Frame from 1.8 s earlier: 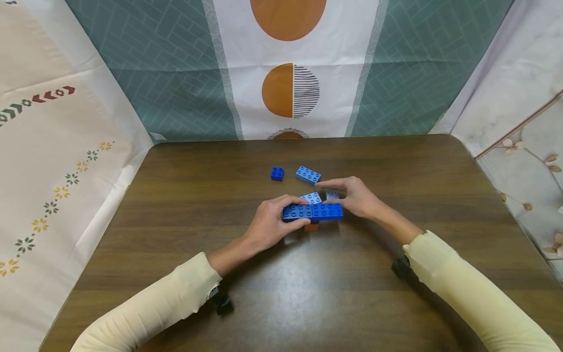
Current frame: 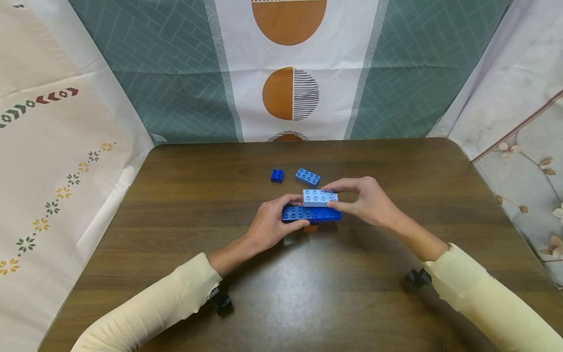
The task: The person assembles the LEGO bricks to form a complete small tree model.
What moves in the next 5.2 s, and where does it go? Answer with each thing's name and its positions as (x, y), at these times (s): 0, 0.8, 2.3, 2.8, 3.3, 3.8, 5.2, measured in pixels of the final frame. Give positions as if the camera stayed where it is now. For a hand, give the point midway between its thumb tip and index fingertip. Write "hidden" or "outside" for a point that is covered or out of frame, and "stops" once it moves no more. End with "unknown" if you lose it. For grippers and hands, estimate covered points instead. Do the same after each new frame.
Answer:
long pale blue brick: (319, 198) (306, 207) stops
right hand: (323, 198) (311, 210) (307, 211) (308, 210) (308, 210) (318, 192) (331, 197)

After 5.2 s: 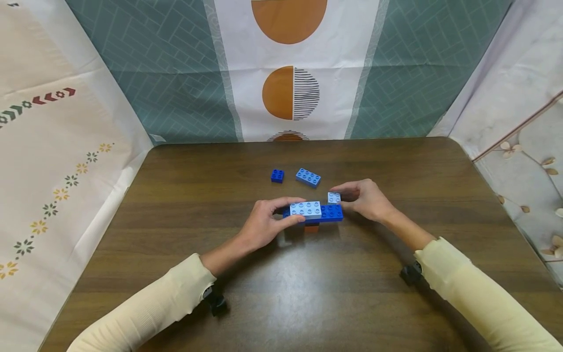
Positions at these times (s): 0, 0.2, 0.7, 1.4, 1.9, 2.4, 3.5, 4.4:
small pale blue brick: (333, 198) (338, 191) (331, 202) (328, 208) stops
left hand: (302, 210) (302, 210) (302, 210) (302, 210) (302, 210) (302, 211) (300, 169) (301, 173)
right hand: (332, 197) (337, 191) (329, 202) (325, 210) (324, 211) (314, 211) stops

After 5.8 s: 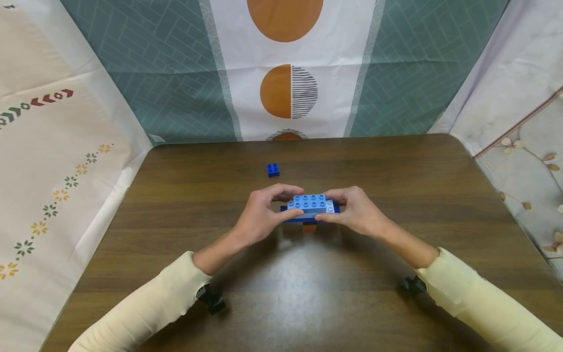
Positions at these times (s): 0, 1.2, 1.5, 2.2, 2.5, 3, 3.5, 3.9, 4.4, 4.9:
small dark blue brick: (273, 170) (273, 170) (273, 170) (273, 170) (273, 170) (273, 170) (273, 170) (273, 169) (274, 169) (292, 171)
left hand: (300, 203) (301, 205) (301, 205) (303, 203) (302, 204) (287, 179) (263, 161) (269, 166) (272, 168) (289, 171)

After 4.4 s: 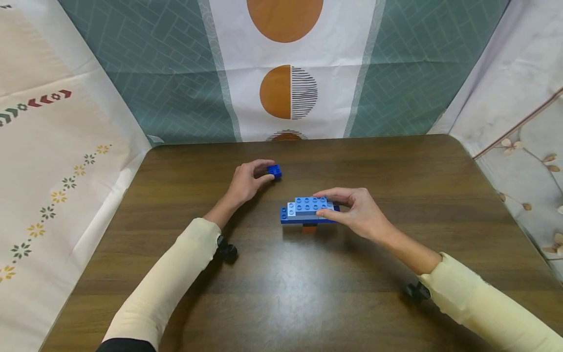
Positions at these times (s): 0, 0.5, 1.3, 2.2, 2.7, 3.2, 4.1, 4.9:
small pale blue brick: (330, 207) (330, 207) (331, 207) (325, 217) stops
small dark blue brick: (274, 171) (293, 174) (311, 199) stops
left hand: (272, 169) (289, 172) (306, 197) (306, 202) (307, 203) (308, 203) (303, 200) (279, 213)
right hand: (314, 206) (314, 205) (315, 205) (314, 200) (314, 199) (314, 201) (312, 201) (327, 216)

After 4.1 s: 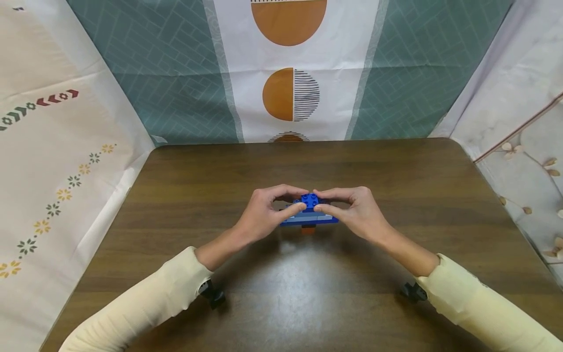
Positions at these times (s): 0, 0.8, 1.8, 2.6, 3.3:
LEGO tree base with blue bar and orange trunk: (308, 222) (307, 223) (305, 207) (303, 197) (303, 197)
long pale blue brick: (301, 218) (299, 217) (298, 195) (297, 186) (296, 186)
small pale blue brick: (325, 217) (326, 214) (320, 195) (315, 185) (315, 186)
long medium blue brick: (309, 213) (308, 213) (305, 187) (302, 179) (301, 180)
small dark blue brick: (309, 201) (309, 202) (306, 177) (302, 172) (301, 174)
left hand: (304, 201) (281, 213) (276, 200) (277, 193) (278, 192)
right hand: (313, 201) (328, 217) (327, 201) (323, 192) (321, 191)

